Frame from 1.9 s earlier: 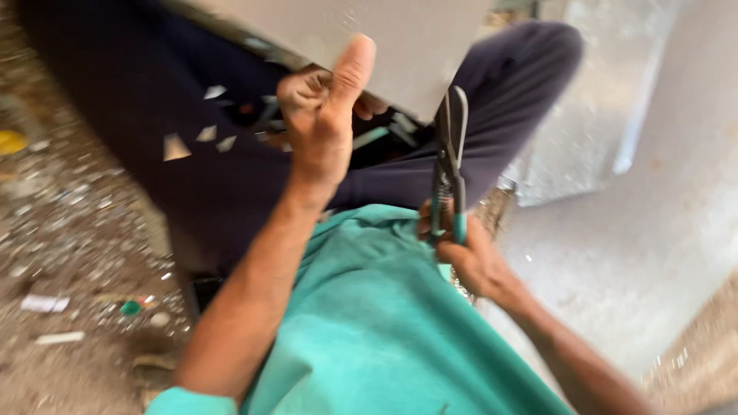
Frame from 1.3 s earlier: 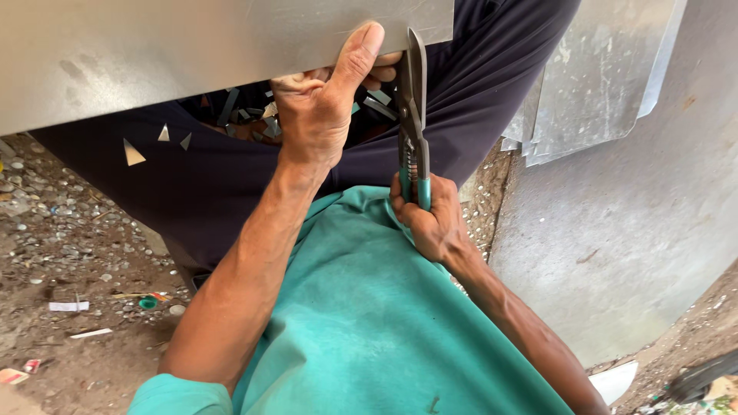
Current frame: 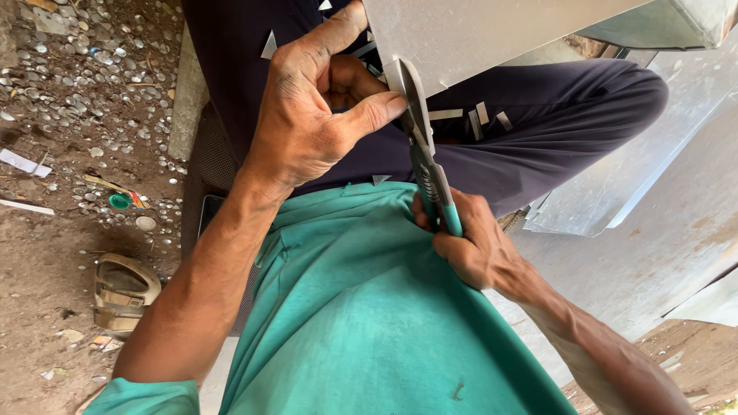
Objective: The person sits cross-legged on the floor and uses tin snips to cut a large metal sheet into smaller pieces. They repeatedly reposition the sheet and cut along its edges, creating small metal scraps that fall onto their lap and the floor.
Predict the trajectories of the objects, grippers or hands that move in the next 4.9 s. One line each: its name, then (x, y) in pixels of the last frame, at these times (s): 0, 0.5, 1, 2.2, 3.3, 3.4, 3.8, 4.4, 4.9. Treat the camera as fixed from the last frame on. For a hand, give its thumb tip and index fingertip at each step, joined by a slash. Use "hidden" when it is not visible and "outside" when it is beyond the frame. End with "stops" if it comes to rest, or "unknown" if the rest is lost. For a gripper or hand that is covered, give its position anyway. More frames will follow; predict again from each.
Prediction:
tin snips with teal handles: (424, 150) (465, 166) (518, 147) (493, 154) (504, 167) (503, 164) (494, 143) (484, 157) (440, 149)
large silver metal sheet: (490, 32) (510, 20) outside outside hidden hidden hidden hidden hidden
left hand: (404, 100)/outside (443, 104)/(428, 65) (586, 66)/(584, 73) (579, 75)/(559, 53) unknown
right hand: (446, 244)/(424, 218) (473, 252)/(452, 211) (463, 217)/(463, 170) (488, 214)/(485, 212) (477, 218)/(473, 209) (473, 219)/(468, 208) (474, 212)/(463, 196) (458, 221)/(449, 208) (435, 244)/(411, 205)

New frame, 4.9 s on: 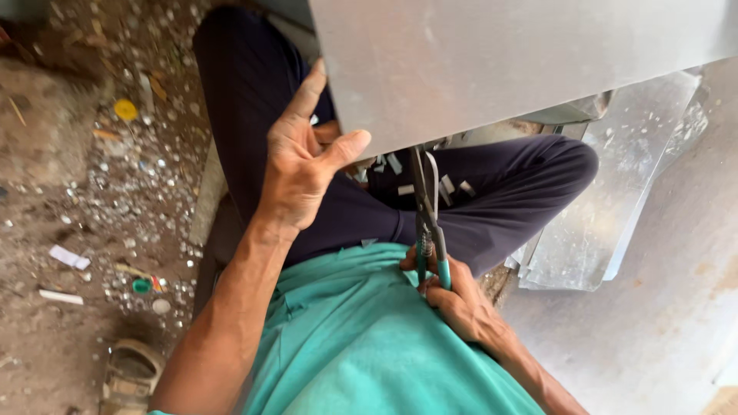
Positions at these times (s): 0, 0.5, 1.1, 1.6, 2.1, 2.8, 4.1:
tin snips with teal handles: (429, 219) (410, 206) (424, 216) (468, 215) (467, 210) (473, 230) (451, 244)
large silver metal sheet: (507, 58) (462, 77) (405, 100) (379, 113) (374, 116) (364, 99) (407, 114)
left hand: (362, 135)/(323, 57) (367, 146)/(325, 61) (362, 87)/(355, 142) (469, 155)/(469, 147) (466, 163)/(465, 155) (470, 159)/(465, 157) (409, 112)/(408, 115)
right hand: (435, 295)/(412, 265) (422, 282)/(404, 253) (450, 281)/(434, 258) (446, 289)/(438, 236) (444, 274)/(434, 259) (453, 286)/(448, 282) (467, 306)/(443, 269)

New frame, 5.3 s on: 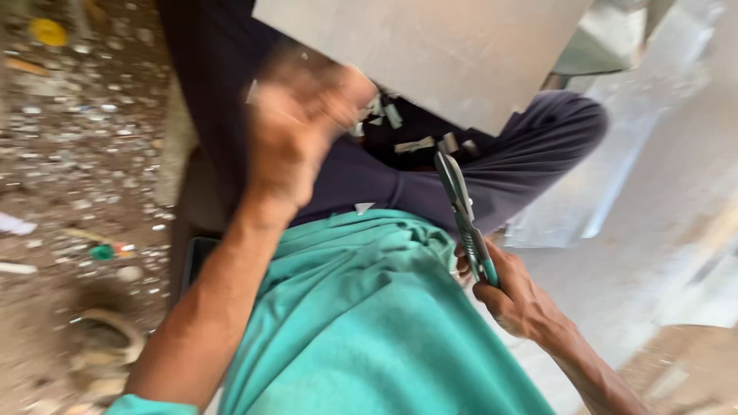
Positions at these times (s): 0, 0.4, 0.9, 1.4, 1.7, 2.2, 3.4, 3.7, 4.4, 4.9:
tin snips with teal handles: (464, 217) (411, 173) (415, 163) (451, 207) (468, 188) (450, 127) (475, 180) (474, 187) (483, 165) (517, 180)
large silver metal sheet: (444, 48) (518, 74) (544, 76) outside outside outside outside (546, 26) (540, 49) (448, 21)
left hand: (361, 107)/(354, 66) (375, 75)/(375, 58) (404, 91)/(372, 65) (629, 78)/(579, 86) outside (360, 46)/(360, 22) (505, 31)/(504, 42) (454, 95)/(456, 76) outside/(455, 46) (537, 92)/(536, 87)
right hand: (480, 286)/(457, 247) (428, 261)/(399, 221) (427, 239)/(420, 234) (442, 260)/(440, 258) (455, 246)/(450, 246) (487, 205)/(459, 174) (466, 237)/(455, 239) (466, 252)/(453, 235) (485, 234)/(476, 232) (475, 248)/(468, 213)

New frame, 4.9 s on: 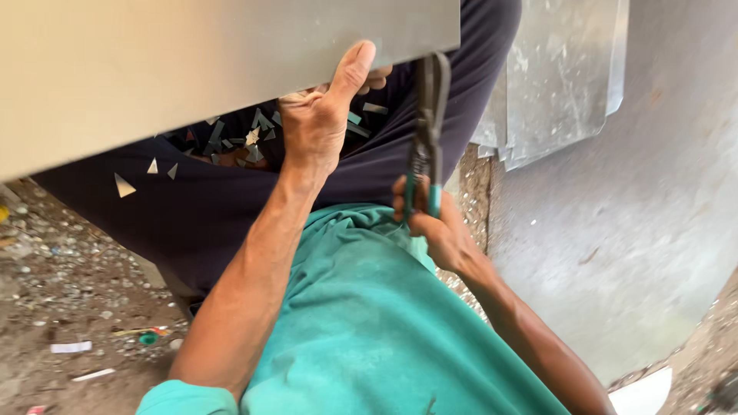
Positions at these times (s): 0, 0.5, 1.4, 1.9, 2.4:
tin snips with teal handles: (427, 138) (408, 134) (310, 197) (307, 182) (293, 178)
large silver metal sheet: (213, 63) (224, 74) stops
left hand: (357, 63)/(359, 55) (370, 69)/(367, 57) (208, 173)/(164, 121) (220, 167)/(170, 115) (227, 178)/(172, 111)
right hand: (413, 228)/(396, 195) (409, 214)/(398, 205) (359, 274)/(313, 230) (354, 255)/(320, 224) (343, 246)/(328, 230)

